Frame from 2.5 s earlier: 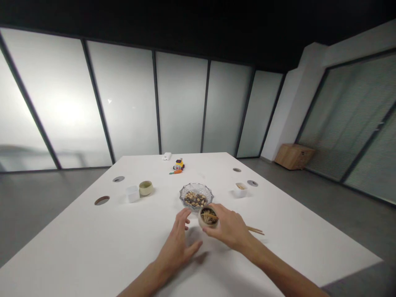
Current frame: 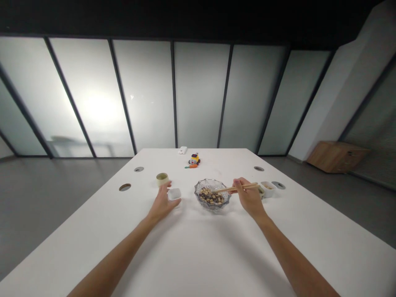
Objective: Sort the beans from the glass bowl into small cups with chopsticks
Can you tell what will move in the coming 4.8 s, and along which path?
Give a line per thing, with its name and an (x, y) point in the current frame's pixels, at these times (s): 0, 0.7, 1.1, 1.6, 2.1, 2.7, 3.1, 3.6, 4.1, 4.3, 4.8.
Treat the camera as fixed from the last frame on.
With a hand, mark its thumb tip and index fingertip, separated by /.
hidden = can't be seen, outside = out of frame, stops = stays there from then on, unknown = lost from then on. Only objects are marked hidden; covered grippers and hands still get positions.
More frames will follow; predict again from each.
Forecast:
pair of wooden chopsticks: (236, 188) (225, 199) (230, 198) (224, 200) (233, 197) (230, 196) (227, 200) (226, 199) (225, 200) (226, 200) (231, 198)
small white plastic cup: (174, 196) (191, 203) stops
left hand: (177, 199)/(171, 183) (193, 211)/(188, 191) stops
right hand: (234, 179)/(232, 190) (223, 194)/(221, 199) (227, 193)/(225, 198) (222, 198)/(222, 202) (232, 190)/(229, 195) (229, 193)/(228, 197) (224, 196)/(224, 200) (225, 197)/(222, 200) (223, 198)/(222, 201) (224, 197)/(223, 201) (231, 192)/(227, 197)

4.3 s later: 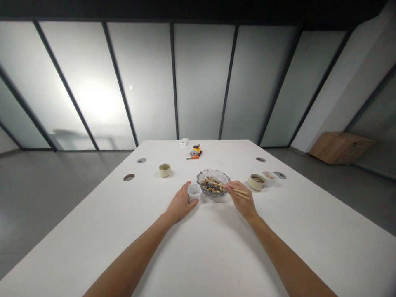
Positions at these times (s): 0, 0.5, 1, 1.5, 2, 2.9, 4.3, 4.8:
pair of wooden chopsticks: (228, 188) (232, 187) (230, 187) (230, 187) (229, 188) (234, 186) (237, 184) (230, 186)
right hand: (226, 186)/(224, 189) (232, 181)/(228, 185) (228, 185)/(225, 189) (229, 185)/(226, 188) (227, 186)/(224, 190) (235, 180)/(229, 184) (236, 179)/(231, 183) (229, 185)/(226, 187)

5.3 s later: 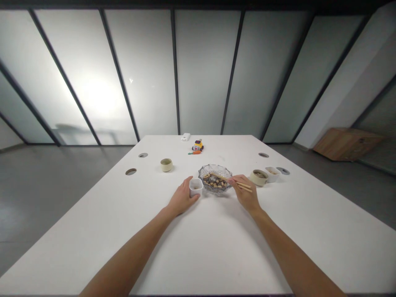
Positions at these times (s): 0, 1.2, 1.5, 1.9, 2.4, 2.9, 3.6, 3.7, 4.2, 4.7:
right hand: (231, 179)/(228, 182) (225, 181)/(222, 182) (223, 183)/(220, 184) (224, 182)/(222, 185) (239, 173)/(234, 178) (228, 182)/(225, 184) (239, 174)/(234, 178) (238, 174)/(234, 179) (228, 179)/(225, 180) (224, 181)/(221, 184)

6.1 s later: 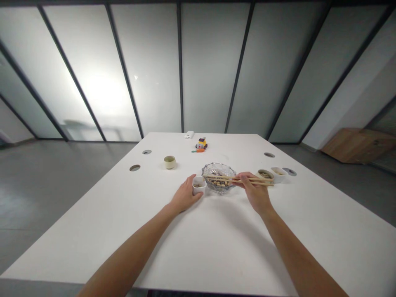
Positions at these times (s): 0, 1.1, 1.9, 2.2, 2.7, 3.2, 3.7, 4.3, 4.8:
pair of wooden chopsticks: (239, 180) (230, 184) (229, 184) (234, 181) (244, 179) (229, 183) (240, 179) (244, 180) (239, 182)
right hand: (241, 173)/(236, 178) (226, 182)/(224, 185) (226, 185)/(222, 187) (230, 180)/(227, 182) (238, 175)/(235, 178) (225, 182)/(223, 184) (237, 175)/(233, 178) (241, 174)/(239, 180) (237, 178)/(236, 184)

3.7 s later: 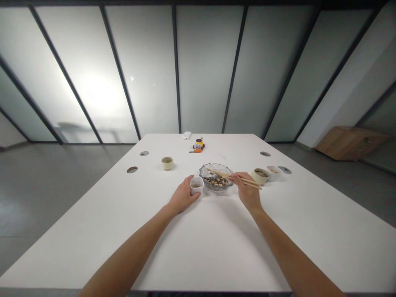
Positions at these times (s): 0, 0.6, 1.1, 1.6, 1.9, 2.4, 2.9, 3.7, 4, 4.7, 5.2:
pair of wooden chopsticks: (237, 178) (241, 179) (237, 181) (235, 182) (241, 181) (240, 180) (239, 179) (241, 180) (239, 178) (242, 180) (245, 177)

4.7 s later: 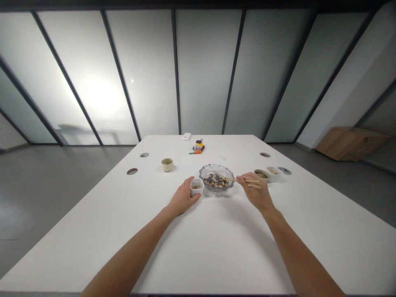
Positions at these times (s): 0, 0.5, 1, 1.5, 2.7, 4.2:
right hand: (238, 177)/(238, 184) (241, 175)/(239, 179) (231, 181)/(230, 183) (234, 179)/(232, 182) (233, 180)/(230, 182) (246, 171)/(240, 177)

